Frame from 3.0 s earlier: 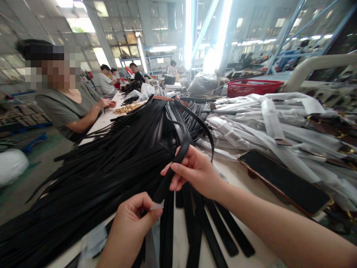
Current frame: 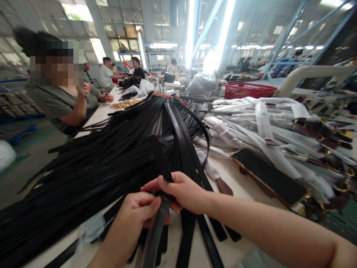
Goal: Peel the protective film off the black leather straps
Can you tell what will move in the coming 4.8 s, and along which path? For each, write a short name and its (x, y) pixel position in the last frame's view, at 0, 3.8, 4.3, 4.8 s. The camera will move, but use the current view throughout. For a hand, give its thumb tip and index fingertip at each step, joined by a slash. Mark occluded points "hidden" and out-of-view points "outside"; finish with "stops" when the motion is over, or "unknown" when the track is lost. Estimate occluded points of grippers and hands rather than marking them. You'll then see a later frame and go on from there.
translucent plastic sleeve: hidden outside (160, 208) (172, 207)
left hand: (167, 196)/(169, 207) (86, 229)/(82, 248) (156, 169)/(156, 171) (156, 174)/(155, 179)
right hand: (157, 172)/(145, 188) outside/(107, 232) (156, 176)/(161, 178) (160, 170)/(164, 174)

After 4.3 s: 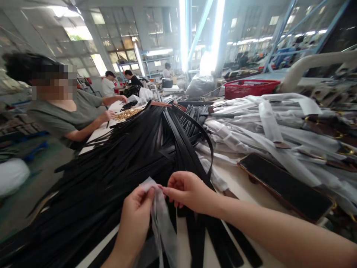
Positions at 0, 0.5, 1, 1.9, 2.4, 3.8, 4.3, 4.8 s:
black leather strap: hidden hidden (178, 153) (191, 162) (187, 176) (179, 176) (170, 196) (172, 210)
translucent plastic sleeve: (166, 231) (178, 229) (175, 224) (166, 241) (169, 245) hidden (168, 249) (173, 255)
left hand: (159, 186)/(160, 186) (159, 191)/(159, 196) (153, 194)/(154, 191) (170, 207)/(164, 215) (179, 225)/(169, 228) unknown
right hand: (158, 195)/(165, 195) (163, 187)/(167, 190) (155, 200)/(166, 197) (182, 158)/(193, 165) (188, 145)/(193, 152) (168, 211)/(174, 208) (163, 196)/(155, 195) (167, 185)/(158, 186)

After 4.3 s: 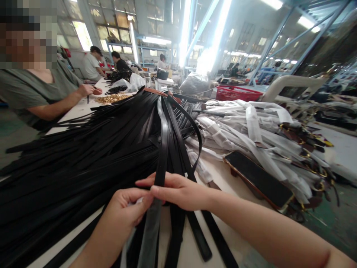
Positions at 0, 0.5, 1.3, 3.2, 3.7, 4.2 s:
black leather strap: (160, 182) (161, 197) (148, 216) hidden hidden hidden
translucent plastic sleeve: (151, 238) (157, 244) (144, 249) hidden hidden hidden
left hand: (160, 195)/(157, 217) (164, 198)/(155, 224) (155, 191)/(140, 216) unknown
right hand: (152, 182)/(141, 183) (157, 171)/(146, 173) (148, 186)/(147, 194) (156, 198)/(156, 196) unknown

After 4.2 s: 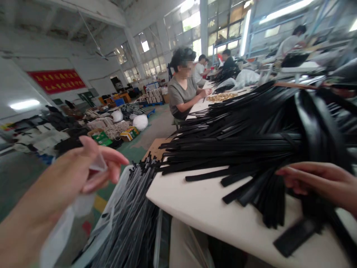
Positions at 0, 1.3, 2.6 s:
translucent plastic sleeve: (64, 227) (286, 190) (277, 196)
left hand: (102, 136)/(125, 163) (302, 155)/(276, 159) (294, 184)/(283, 174)
right hand: (285, 173)/(276, 175) (294, 196)/(315, 213) (326, 141)/(339, 138)

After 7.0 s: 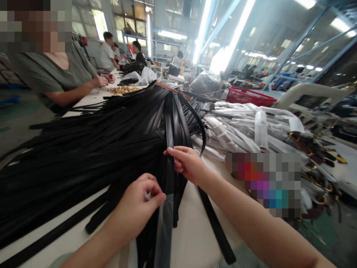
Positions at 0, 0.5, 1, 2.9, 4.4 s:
black leather strap: (169, 182) (162, 201) (151, 221) hidden hidden
translucent plastic sleeve: (165, 234) (157, 231) (149, 237) hidden hidden
translucent plastic sleeve: hidden hidden (122, 263) hidden (150, 197)
left hand: (164, 190)/(158, 200) (159, 188)/(155, 198) (155, 181)/(153, 189) unknown
right hand: (165, 152)/(164, 160) (159, 165)/(165, 169) (156, 173)/(166, 178) outside/(109, 257) (145, 215)/(145, 212)

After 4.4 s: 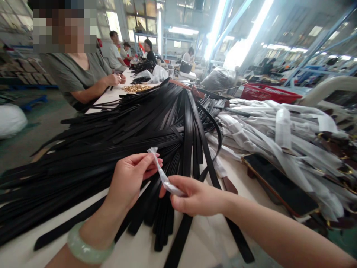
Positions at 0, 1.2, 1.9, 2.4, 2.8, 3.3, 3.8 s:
translucent plastic sleeve: (170, 187) (170, 207) (168, 225) (176, 224) (178, 221) (181, 236) outside
black leather strap: (196, 134) (196, 134) (204, 139) (213, 130) (201, 131) (189, 148) (196, 210)
left hand: (156, 154)/(159, 158) (157, 157)/(153, 157) (172, 173)/(168, 176) (175, 184)/(166, 192) (181, 185)/(178, 194) (192, 186)/(191, 195) outside
right hand: (168, 201)/(165, 201) (165, 200)/(173, 189) (198, 135)/(199, 147) (190, 160)/(197, 151) (179, 172)/(186, 160) (187, 152)/(178, 159) (183, 179)/(178, 189)

